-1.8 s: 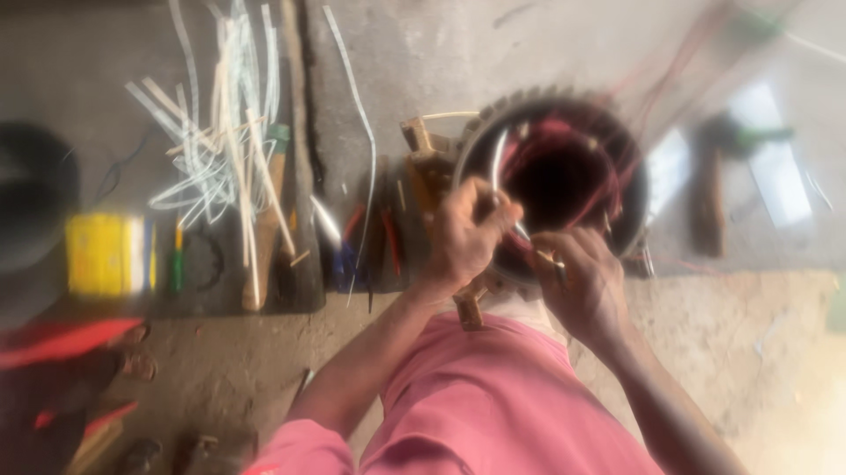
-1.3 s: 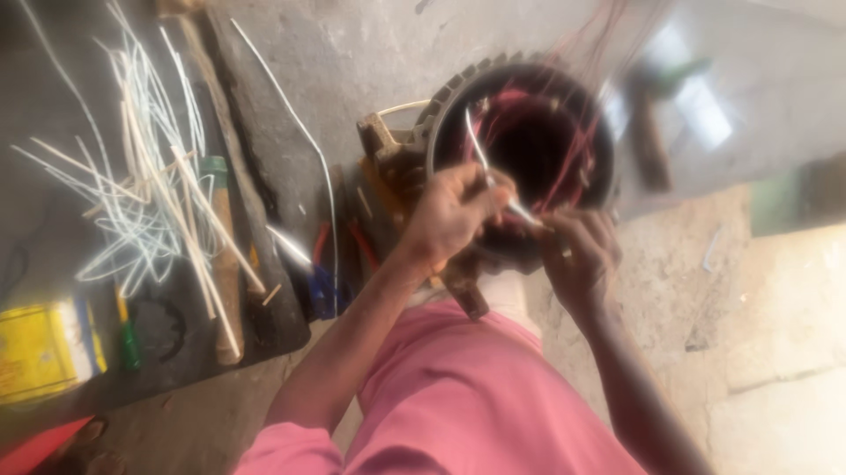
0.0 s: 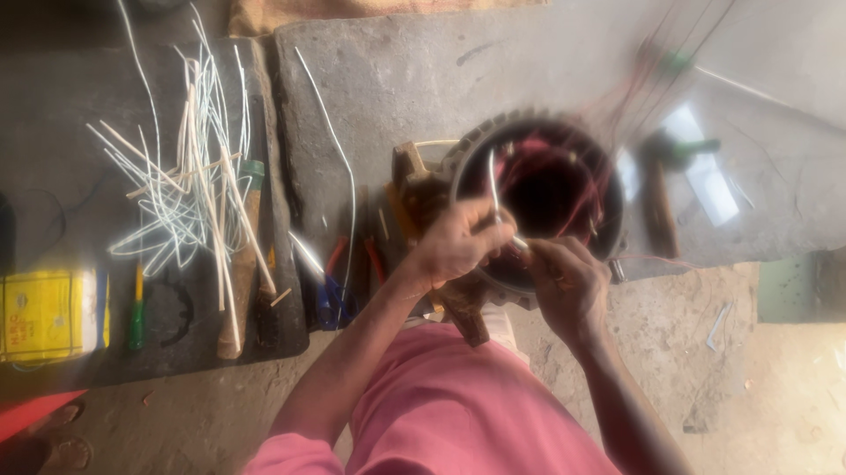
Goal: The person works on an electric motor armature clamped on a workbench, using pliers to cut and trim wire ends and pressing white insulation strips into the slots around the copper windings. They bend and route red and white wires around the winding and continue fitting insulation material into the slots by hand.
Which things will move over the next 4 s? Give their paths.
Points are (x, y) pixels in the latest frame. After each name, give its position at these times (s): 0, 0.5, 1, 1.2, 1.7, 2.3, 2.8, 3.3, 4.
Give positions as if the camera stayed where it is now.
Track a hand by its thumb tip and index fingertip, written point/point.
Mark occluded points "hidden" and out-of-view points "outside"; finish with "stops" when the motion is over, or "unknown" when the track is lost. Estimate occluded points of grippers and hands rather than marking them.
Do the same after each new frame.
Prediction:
white insulation sleeve: (500, 215) (503, 212) (503, 198) (506, 194) (506, 219) (509, 217) (509, 215) (503, 228) (495, 217)
left hand: (510, 230)/(511, 234) (514, 231)/(514, 233) (503, 202)/(508, 212) (504, 198)/(510, 210) (525, 247)/(531, 243) (514, 219)/(524, 230) (513, 215)/(518, 228) (499, 199)/(508, 201) (485, 201)/(485, 208)
right hand: (529, 251)/(529, 246) (533, 248)/(532, 247) (524, 229)/(523, 232) (517, 216)/(517, 223) (535, 253)/(541, 238) (537, 257)/(543, 245) (533, 260)/(534, 259) (520, 249)/(528, 238) (504, 217)/(505, 229)

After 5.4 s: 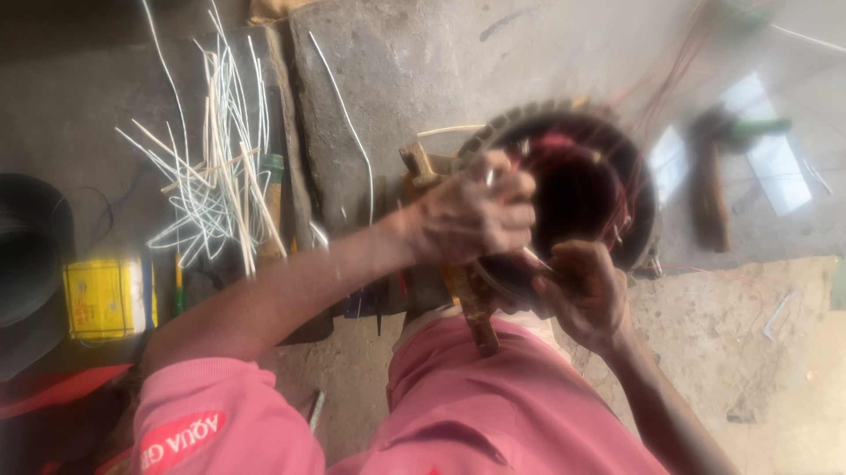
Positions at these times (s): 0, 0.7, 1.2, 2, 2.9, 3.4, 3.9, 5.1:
white insulation sleeve: (521, 244) (505, 219) (503, 221) (505, 227) (497, 248) (494, 261) (500, 261) (520, 271)
left hand: (533, 226)/(497, 235) (504, 213)/(498, 230) (499, 205)/(516, 219) (537, 236)/(538, 245) (504, 238)/(465, 204) (492, 239)/(477, 212) (514, 254)/(476, 205) (526, 270)/(484, 202)
right hand: (539, 277)/(557, 250) (532, 250)/(537, 250) (540, 248)/(541, 260) (533, 263)/(554, 255) (592, 290)/(596, 287) (540, 296)/(557, 289) (607, 291)/(598, 288) (594, 269)/(576, 268)

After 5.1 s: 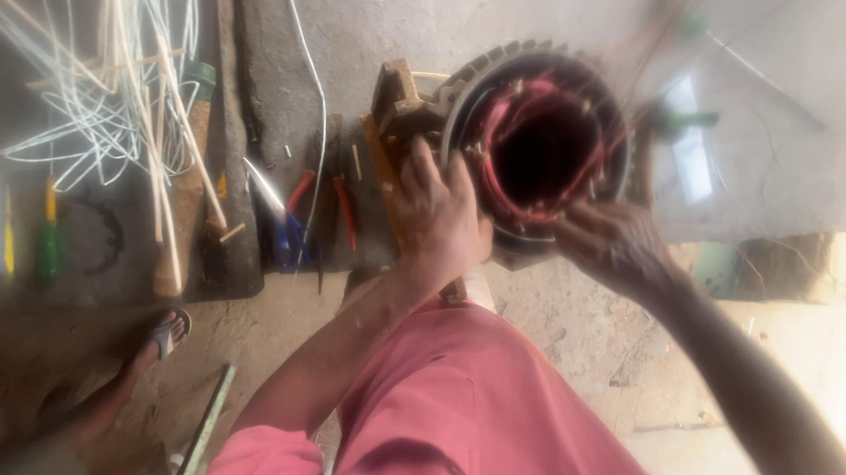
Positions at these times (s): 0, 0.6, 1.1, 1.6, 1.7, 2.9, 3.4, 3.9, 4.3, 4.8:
white insulation sleeve: (486, 218) (502, 238) (503, 232) (506, 229) (511, 231) (499, 227) stops
bunch of red wire leads: (648, 59) (648, 59) (648, 59) (648, 59) (648, 59) (648, 59) (648, 59) (648, 59) (648, 59) (607, 80)
left hand: (482, 225)/(447, 149) (495, 236)/(458, 160) (489, 234)/(455, 163) (494, 226)/(453, 146) (483, 191)/(472, 132) (455, 147)/(439, 142) (465, 154)/(437, 149) outside (496, 164)/(471, 118) (404, 140)/(420, 141)
right hand: (545, 228)/(530, 225) (532, 251)/(511, 251) (569, 242)/(542, 243) (560, 224)/(556, 220) (576, 226)/(577, 223) (490, 123)/(481, 117) (625, 49)/(589, 39) (635, 157)/(619, 130) (565, 190)/(567, 185) (547, 187)/(539, 177)

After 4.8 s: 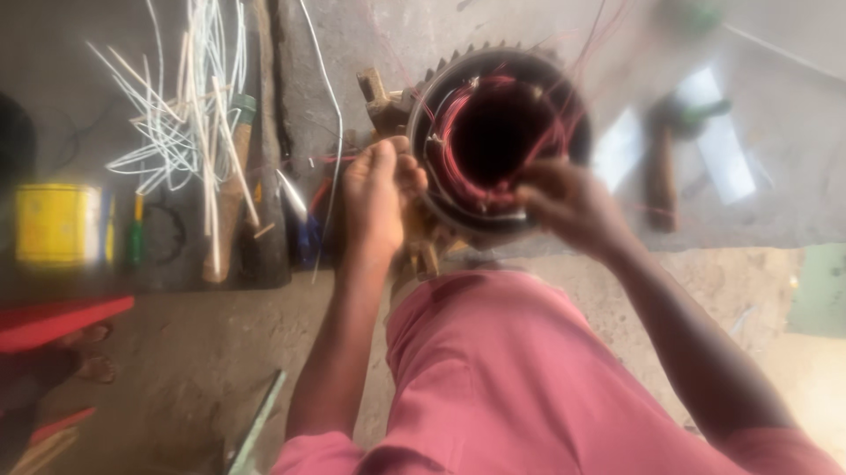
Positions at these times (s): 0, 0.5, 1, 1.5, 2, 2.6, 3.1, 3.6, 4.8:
bunch of red wire leads: (579, 73) (567, 86) (573, 78) (364, 131) (466, 119) (445, 82) (389, 162) (337, 147) (424, 129)
left hand: (391, 142)/(407, 143) (486, 196)/(484, 173) (253, 189)/(261, 213) (428, 231)/(425, 218) (467, 175)/(449, 143) (465, 153)/(472, 162) (296, 100)/(319, 107) (191, 62)/(204, 53) (478, 195)/(486, 180)
right hand: (528, 179)/(523, 171) (517, 183)/(538, 148) (508, 184)/(529, 137) (369, 134)/(355, 122) (477, 217)/(477, 176) (478, 195)/(498, 200) (485, 191)/(504, 189) (488, 190)/(506, 187) (484, 207)/(503, 202)

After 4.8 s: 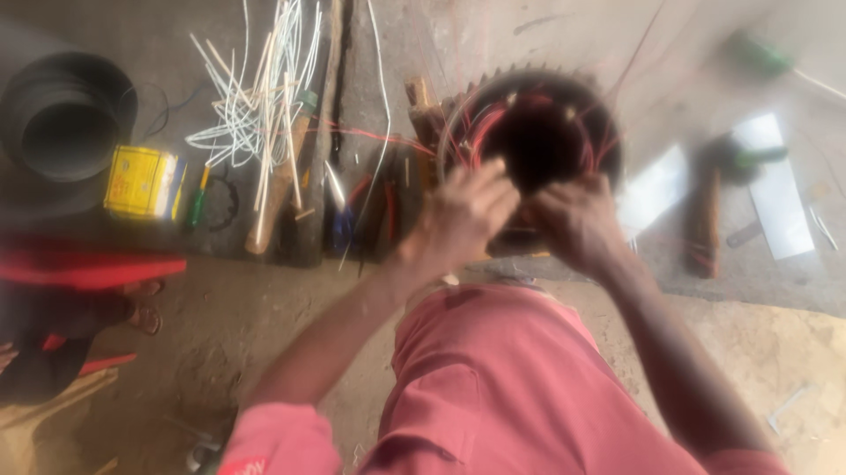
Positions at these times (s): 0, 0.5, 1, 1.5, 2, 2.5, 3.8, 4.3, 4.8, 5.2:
bunch of red wire leads: (463, 139) (455, 113) (437, 106) (419, 156) (437, 251) (470, 274) (410, 140) (409, 144) (460, 153) (436, 152)
left hand: (504, 206)/(514, 192) (489, 192)/(489, 192) (494, 182)/(476, 178) (374, 137)/(356, 139) (373, 311)/(364, 315) (424, 374)/(426, 367) (477, 165)/(470, 169) (478, 183)/(471, 183) (517, 204)/(522, 187) (504, 204)/(508, 200)
right hand: (509, 218)/(529, 217) (528, 209)/(530, 206) (516, 214)/(538, 220) (529, 204)/(542, 219) (533, 208)/(536, 215) (459, 180)/(470, 158) (519, 217)/(529, 202) (528, 224)/(537, 216) (547, 226)/(553, 222) (521, 213)/(526, 221)

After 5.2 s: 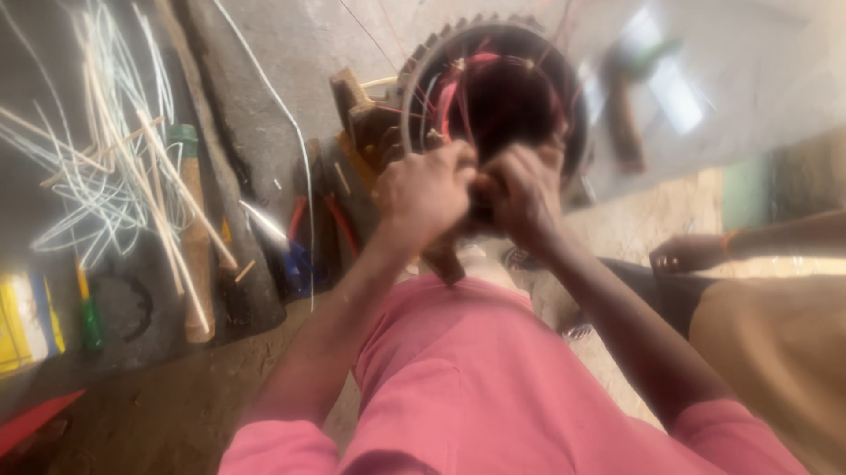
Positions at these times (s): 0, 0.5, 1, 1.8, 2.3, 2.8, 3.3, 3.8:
bunch of red wire leads: (390, 145) (352, 147) (333, 205) (284, 211) (312, 179) stops
thin red wire strands: (564, 20) (564, 20) outside outside outside (336, 29) outside hidden
left hand: (468, 172)/(466, 167) (450, 166)/(454, 146) (414, 196)/(424, 197) (394, 203)/(393, 215) (499, 3)/(497, 16) (303, 52)/(322, 40) (393, 51)/(375, 54) (490, 84)/(475, 73)
right hand: (484, 175)/(491, 182) (476, 175)/(486, 176) (520, 91)/(524, 86) outside outside (509, 130)/(511, 96) (551, 118)/(558, 115) (540, 122)/(543, 120)

